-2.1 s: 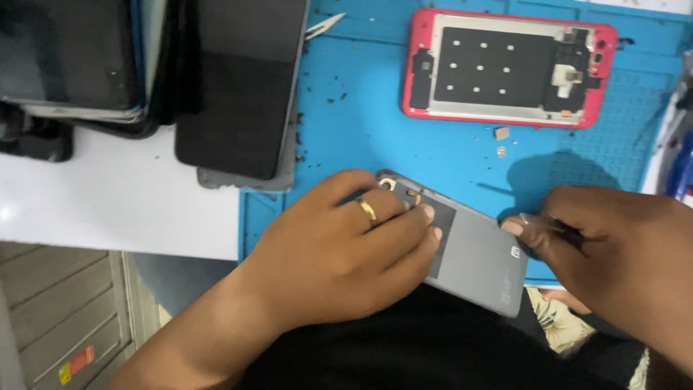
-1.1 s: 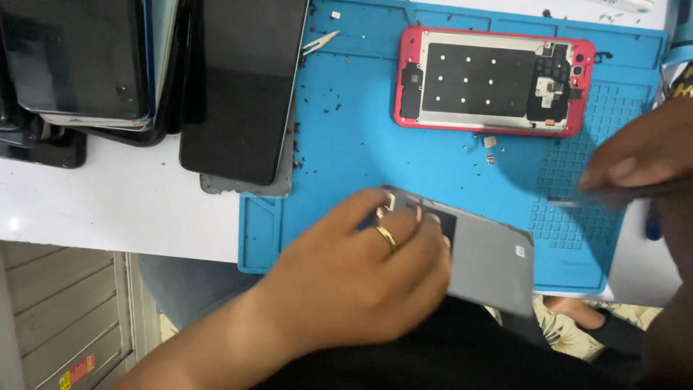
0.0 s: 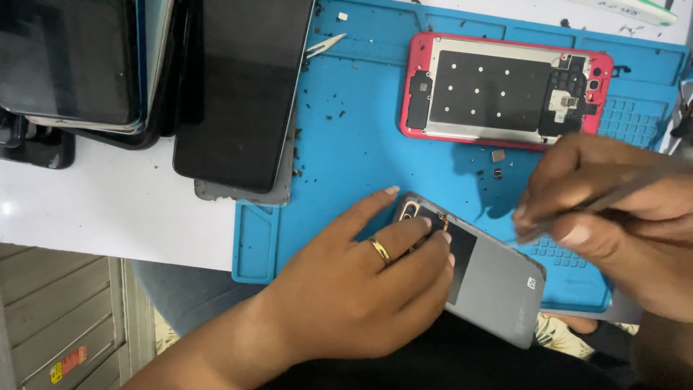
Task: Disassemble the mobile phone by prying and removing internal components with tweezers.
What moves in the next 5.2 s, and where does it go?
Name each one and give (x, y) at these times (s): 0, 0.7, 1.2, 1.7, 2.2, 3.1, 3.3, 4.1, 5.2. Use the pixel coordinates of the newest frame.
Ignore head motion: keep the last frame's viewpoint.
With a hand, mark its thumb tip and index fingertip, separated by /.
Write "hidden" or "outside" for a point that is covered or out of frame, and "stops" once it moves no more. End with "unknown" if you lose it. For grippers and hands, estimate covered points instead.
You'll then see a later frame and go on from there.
gray phone back cover: (463, 270) (461, 265) (463, 265) (463, 265) (466, 264) (522, 270) (586, 247) (652, 233) (622, 215)
curved metal tweezers: (609, 199) (555, 236) (574, 251) (578, 254) (573, 248) (627, 232) (624, 246) (617, 281) (656, 232)
left hand: (447, 276)/(445, 268) (447, 271)/(443, 268) (448, 275)/(445, 266) (445, 273)/(446, 266) (451, 278)/(448, 266) (508, 341)/(511, 298) outside/(651, 295) (597, 217)/(642, 158) (569, 221)/(571, 226)
right hand: (554, 224)/(514, 214) (504, 243)/(503, 237) (485, 242)/(501, 249) (501, 229)/(510, 236) (496, 239)/(509, 243) (560, 243)/(546, 248) (637, 217)/(643, 256) (626, 300)/(610, 259) (638, 224)/(631, 207)

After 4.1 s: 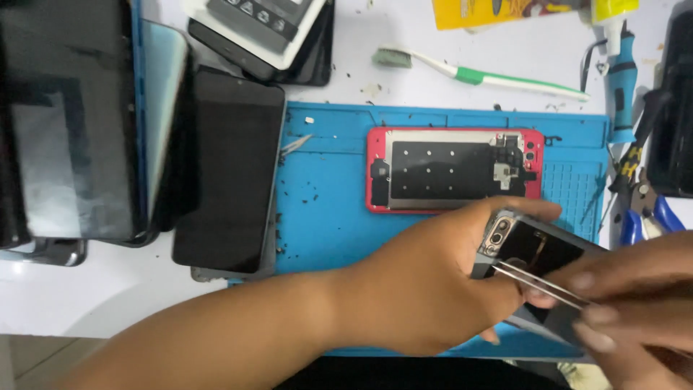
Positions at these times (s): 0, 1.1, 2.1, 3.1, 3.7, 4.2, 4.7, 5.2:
gray phone back cover: (561, 284) (538, 268) stops
curved metal tweezers: (585, 305) (584, 271) (579, 273) (584, 272) (578, 279) (582, 279) (581, 274) (582, 274)
left hand: (507, 278)/(553, 211) (497, 276)/(501, 278) (480, 272)/(507, 264) (485, 276)/(507, 269) (484, 279)/(495, 277) (486, 280)/(504, 274) (484, 278)/(498, 274) (488, 278)/(508, 268)
right hand: (596, 323)/(575, 285) (568, 265)/(562, 248) (551, 263)/(567, 268) (558, 265)/(574, 275) (545, 276)/(554, 282) (544, 265)/(545, 277) (541, 270)/(553, 281) (541, 267)/(543, 263)

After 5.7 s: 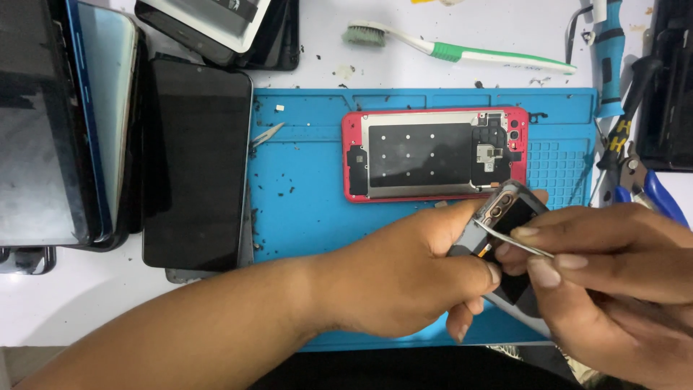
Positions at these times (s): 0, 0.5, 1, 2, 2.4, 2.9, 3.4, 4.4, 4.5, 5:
curved metal tweezers: (583, 272) (582, 268) (583, 274) (591, 268) (602, 276) (603, 255) (592, 265) (593, 279) (596, 273) (593, 280)
left hand: (486, 277)/(511, 263) (487, 274)/(534, 217) (483, 269)/(522, 229) (479, 270)/(524, 173) (485, 267)/(525, 169) (484, 269)/(523, 172) (485, 268)/(525, 169) stops
right hand: (542, 263)/(552, 273) (542, 258)/(552, 262) (546, 262)/(565, 258) (540, 233)/(536, 230) (574, 255)/(588, 273) (564, 228)/(556, 226) (545, 234)/(558, 239) (542, 252)/(563, 252) (542, 245)/(550, 245) (543, 252)/(557, 259)

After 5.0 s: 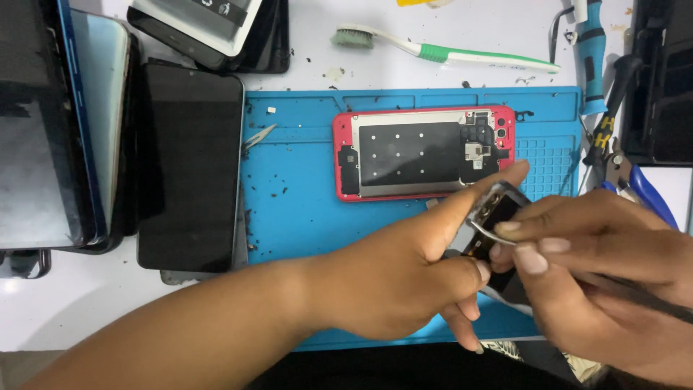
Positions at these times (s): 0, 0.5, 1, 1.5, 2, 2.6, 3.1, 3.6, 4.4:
gray phone back cover: (526, 268) (528, 267) (527, 268) (523, 267) (516, 260) (515, 269) (516, 276) (513, 277) (492, 308)
curved metal tweezers: (577, 273) (601, 267) (583, 274) (586, 270) (611, 232) (608, 224) (597, 232) (607, 216) (604, 246)
left hand: (471, 270)/(515, 164) (473, 269)/(520, 161) (478, 269)/(519, 163) (473, 272)/(520, 163) (480, 270)/(524, 166) (492, 227)/(532, 187) (491, 238)/(529, 203) (492, 233)/(520, 223) (482, 261)/(460, 280)
right hand: (530, 247)/(543, 253) (550, 230)/(543, 228) (517, 234)/(517, 227) (524, 254)/(529, 241) (563, 227)/(587, 209) (555, 206)/(551, 228) (549, 212)/(541, 215) (568, 206)/(597, 210) (534, 252)/(544, 244)

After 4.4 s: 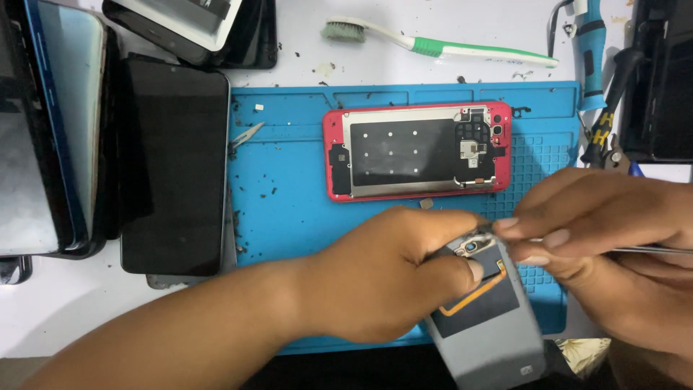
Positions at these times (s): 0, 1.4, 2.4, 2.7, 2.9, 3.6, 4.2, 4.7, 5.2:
gray phone back cover: (485, 312) (471, 332) (465, 335) (466, 338) (469, 330) (476, 336) (476, 318) (505, 281) (500, 276)
curved metal tweezers: (601, 248) (633, 243) (622, 190) (625, 191) (633, 186) (659, 211) (594, 262) (586, 246) (586, 234)
left hand: (476, 263)/(452, 283) (464, 278)/(436, 289) (473, 282)/(529, 229) (465, 282)/(454, 264) (462, 283)/(514, 238) (465, 281)/(525, 255) (469, 267)/(449, 285) (479, 245)/(487, 237) (476, 247)/(487, 232)
right hand: (528, 253)/(539, 246) (609, 255)/(634, 246) (587, 199)/(604, 167) (624, 181)/(635, 157) (643, 165)/(552, 187) (659, 224)/(602, 178) (588, 253)/(629, 254) (558, 248)/(602, 243) (564, 232)/(607, 236)

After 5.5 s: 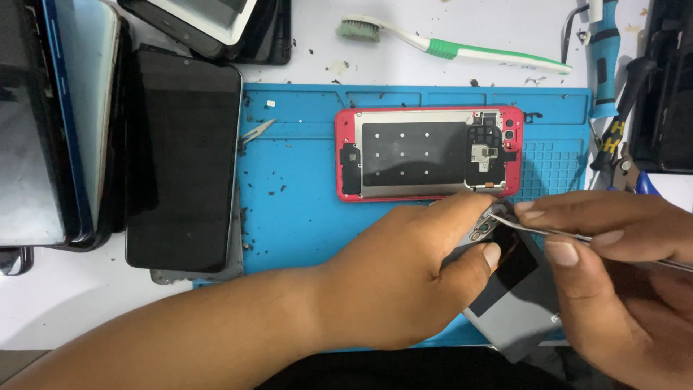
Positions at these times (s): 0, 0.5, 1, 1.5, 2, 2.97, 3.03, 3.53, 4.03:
gray phone back cover: (511, 282) (508, 281) (509, 283) (510, 283) (513, 285) (513, 283) (512, 283) (513, 282) (525, 273)
curved metal tweezers: (598, 243) (592, 246) (585, 254) (586, 253) (589, 254) (577, 269) (575, 279) (583, 268) (626, 191)
left hand: (488, 249)/(483, 248) (487, 248)/(484, 248) (487, 248)/(491, 243) (488, 246)/(491, 241) (489, 242)/(493, 240) (493, 240)/(517, 223) (491, 239)/(510, 234) (491, 240)/(496, 241) (483, 205)/(497, 215)
right hand: (567, 248)/(607, 252) (557, 248)/(592, 250) (537, 246)/(552, 249) (535, 251)/(560, 246) (532, 248)/(553, 243) (524, 257)/(536, 250) (522, 263)/(535, 252) (528, 252)/(549, 253) (622, 214)/(591, 186)

